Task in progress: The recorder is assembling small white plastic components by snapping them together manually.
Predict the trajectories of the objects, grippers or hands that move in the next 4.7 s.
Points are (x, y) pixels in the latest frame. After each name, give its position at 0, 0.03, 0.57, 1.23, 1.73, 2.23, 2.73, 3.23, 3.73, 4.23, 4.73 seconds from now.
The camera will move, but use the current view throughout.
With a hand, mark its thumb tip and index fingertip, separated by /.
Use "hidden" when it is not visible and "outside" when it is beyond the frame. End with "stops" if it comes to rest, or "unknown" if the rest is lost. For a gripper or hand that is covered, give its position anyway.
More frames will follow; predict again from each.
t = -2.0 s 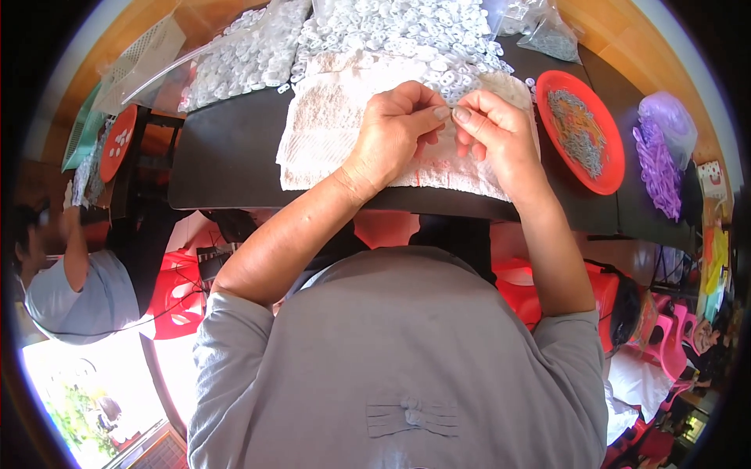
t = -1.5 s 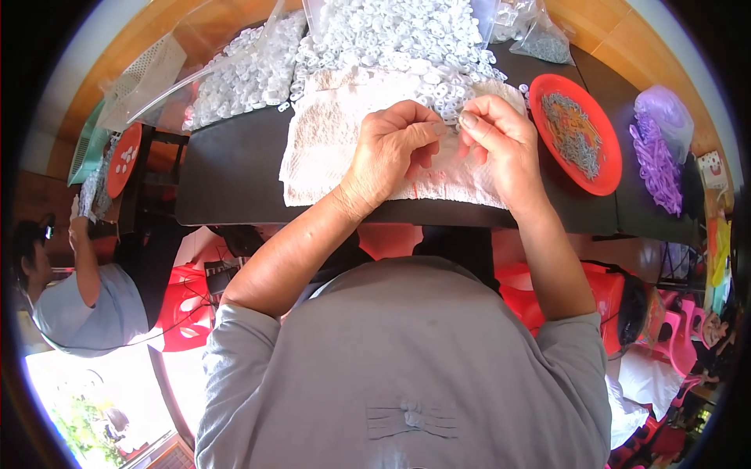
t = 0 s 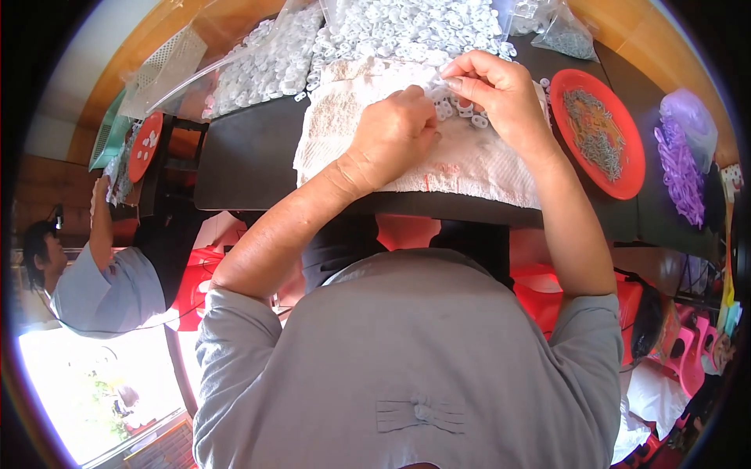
white oval plastic cord lock: (441, 81) (442, 79) (434, 87) (427, 84) (429, 88) stops
left hand: (430, 134)/(428, 125) (432, 133)/(429, 124) (434, 97)/(430, 88) (422, 88)/(424, 92) (418, 91)/(420, 95) (427, 99)/(427, 100) stops
right hand: (453, 82)/(449, 80) (454, 81)/(449, 79) (439, 84)/(437, 79) (442, 87)/(440, 82) (442, 84)/(440, 84) (439, 90)/(443, 90) (435, 91)/(435, 94) (447, 92)/(447, 89) (431, 94)/(433, 96) (439, 87)/(438, 88) (441, 90)/(442, 89)

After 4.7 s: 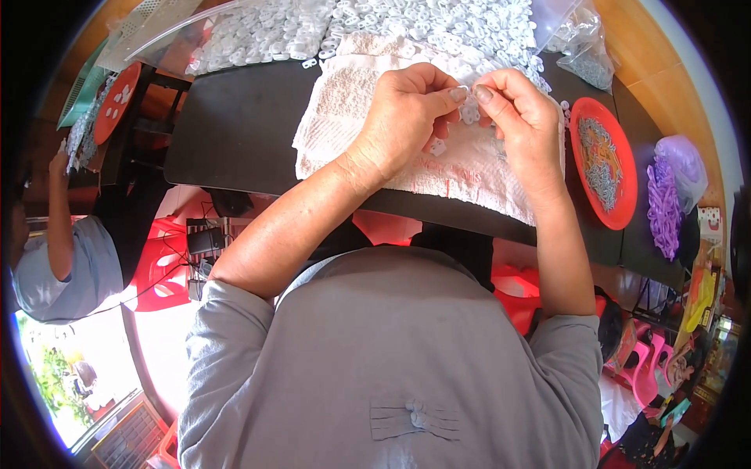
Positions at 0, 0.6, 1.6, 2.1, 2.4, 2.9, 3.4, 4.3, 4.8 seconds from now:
white oval plastic cord lock: (467, 90) (463, 97) (524, 130) (530, 153) (529, 146) (495, 94) (474, 80) (470, 81) (461, 85)
left hand: (465, 93)/(460, 100) (462, 96)/(458, 103) (443, 71)/(444, 82) (449, 78)/(449, 89) (452, 82)/(452, 93) (455, 83)/(454, 93) (452, 78)/(451, 86) (465, 86)/(460, 91) (460, 85)/(456, 93)
right hand: (480, 92)/(480, 92) (472, 100)/(468, 102) (539, 130)/(537, 120) (551, 154)/(543, 148) (541, 152)/(543, 150) (498, 91)/(495, 90) (477, 75)/(474, 75) (481, 80)/(472, 81) (469, 83)/(463, 88)

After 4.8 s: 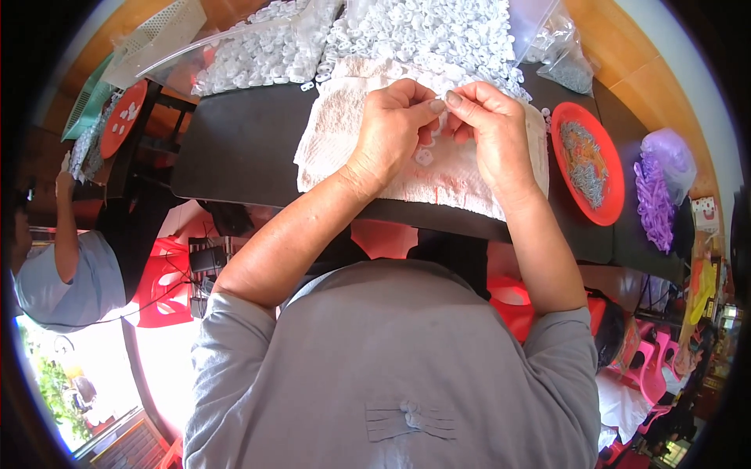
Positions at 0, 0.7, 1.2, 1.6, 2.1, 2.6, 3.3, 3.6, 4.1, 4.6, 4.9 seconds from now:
white oval plastic cord lock: (444, 100) (439, 99) (451, 114) (460, 127) (467, 143) hidden hidden hidden hidden hidden hidden
left hand: (442, 100)/(439, 107) (439, 99)/(436, 106) (440, 89)/(437, 99) (454, 140)/(461, 124) (469, 158)/(469, 133) outside (420, 171)/(423, 153) (417, 167)/(415, 157) (451, 203)/(451, 190) stops
right hand: (450, 97)/(445, 103) (461, 154)/(468, 152) (463, 152)/(464, 150) (473, 143)/(478, 146) (475, 134)/(468, 144) (509, 126)/(497, 141) (497, 129)/(490, 146) (475, 140)/(478, 157) (446, 59)/(453, 58) (416, 15)/(421, 11) (434, 6)/(439, 2)

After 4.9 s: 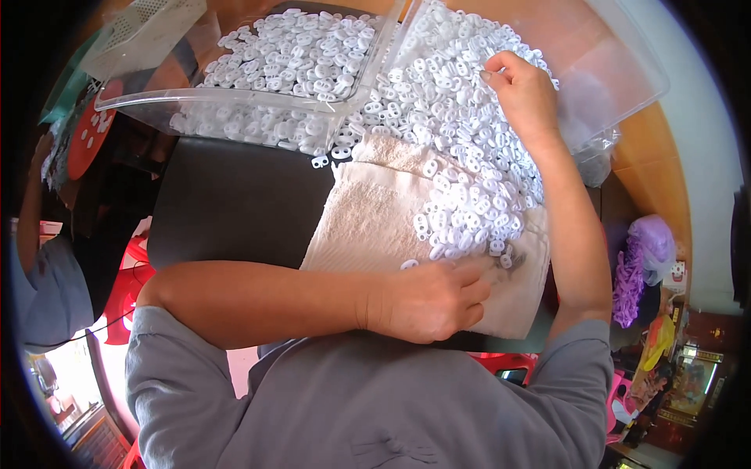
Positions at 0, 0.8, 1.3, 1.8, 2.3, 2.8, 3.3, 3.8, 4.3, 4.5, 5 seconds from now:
white oval plastic cord lock: hidden (440, 128) (449, 130) (448, 128) (509, 147) (506, 275) (486, 216) (471, 219) (474, 219) (474, 219) (467, 221)
left hand: (453, 326)/(458, 310) (453, 323)/(458, 307) (457, 314)/(458, 301) (458, 312)/(467, 296) (469, 291)/(476, 280) (459, 293)/(465, 287) (477, 236)/(480, 226) (466, 232)/(472, 222) (464, 223)/(460, 222) (465, 222)/(459, 222) (462, 230)/(463, 218)
right hand: (486, 73)/(492, 69) (447, 130)/(446, 119) (460, 135)/(450, 124) (459, 133)/(451, 125) (504, 160)/(503, 148) (513, 279)/(512, 273) (492, 220)/(468, 235) (481, 217)/(464, 224) (486, 232)/(477, 228) (484, 233)/(474, 226) (475, 229)/(471, 222)

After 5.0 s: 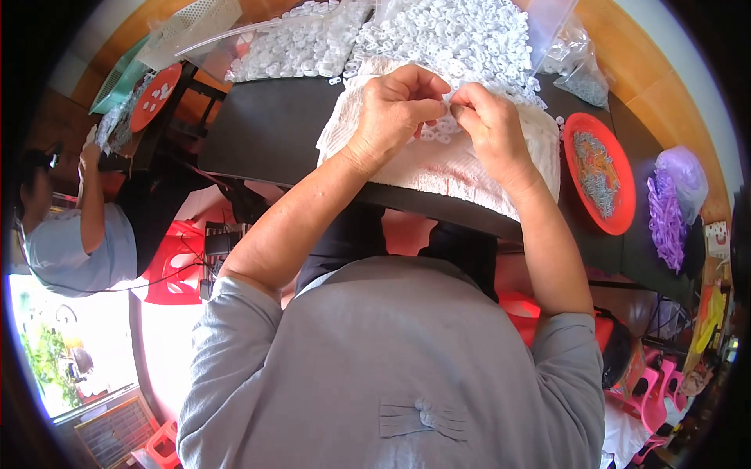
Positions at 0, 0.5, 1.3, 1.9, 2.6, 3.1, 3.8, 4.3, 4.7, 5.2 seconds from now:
left hand: (444, 104)/(443, 96) (443, 103)/(441, 89) (440, 107)/(438, 93) (438, 98)/(439, 92) (446, 97)/(446, 100) (457, 116)/(458, 97) (463, 129)/(453, 103) (453, 104)/(438, 83) outside (491, 154)/(489, 152)
right hand: (458, 105)/(456, 103) (460, 105)/(453, 101) (467, 104)/(464, 101) (463, 105)/(454, 93) (469, 96)/(462, 98) (467, 94)/(461, 107) (466, 102)/(466, 113) (471, 89)/(469, 101) (519, 68)/(509, 77) (536, 63)/(530, 83)

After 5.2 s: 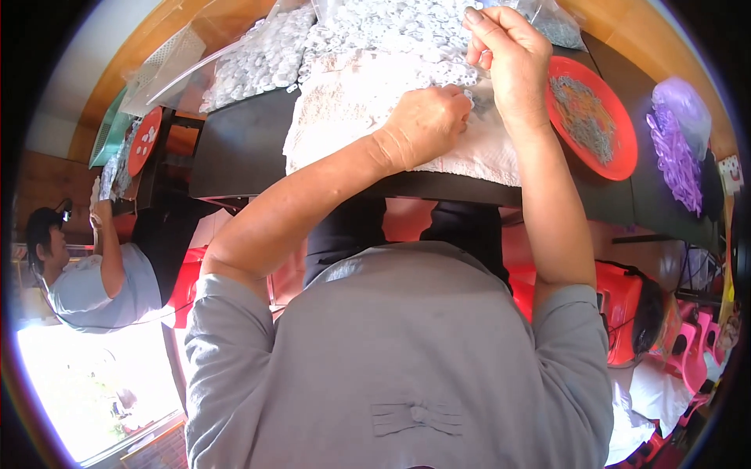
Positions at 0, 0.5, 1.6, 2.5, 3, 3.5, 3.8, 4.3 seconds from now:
left hand: (460, 121)/(458, 118) (416, 63)/(418, 73) (399, 60)/(404, 75) (397, 57)/(404, 69) (408, 94)/(402, 74) (370, 73)/(378, 58) (358, 97)/(352, 94) (372, 86)/(370, 91)
right hand: (470, 12)/(471, 35) (423, 58)/(412, 46) (422, 63)/(415, 60) (421, 65)/(419, 62) (421, 77)/(425, 76) (426, 80)/(428, 79) (413, 91)/(415, 89) (410, 83)/(413, 81)

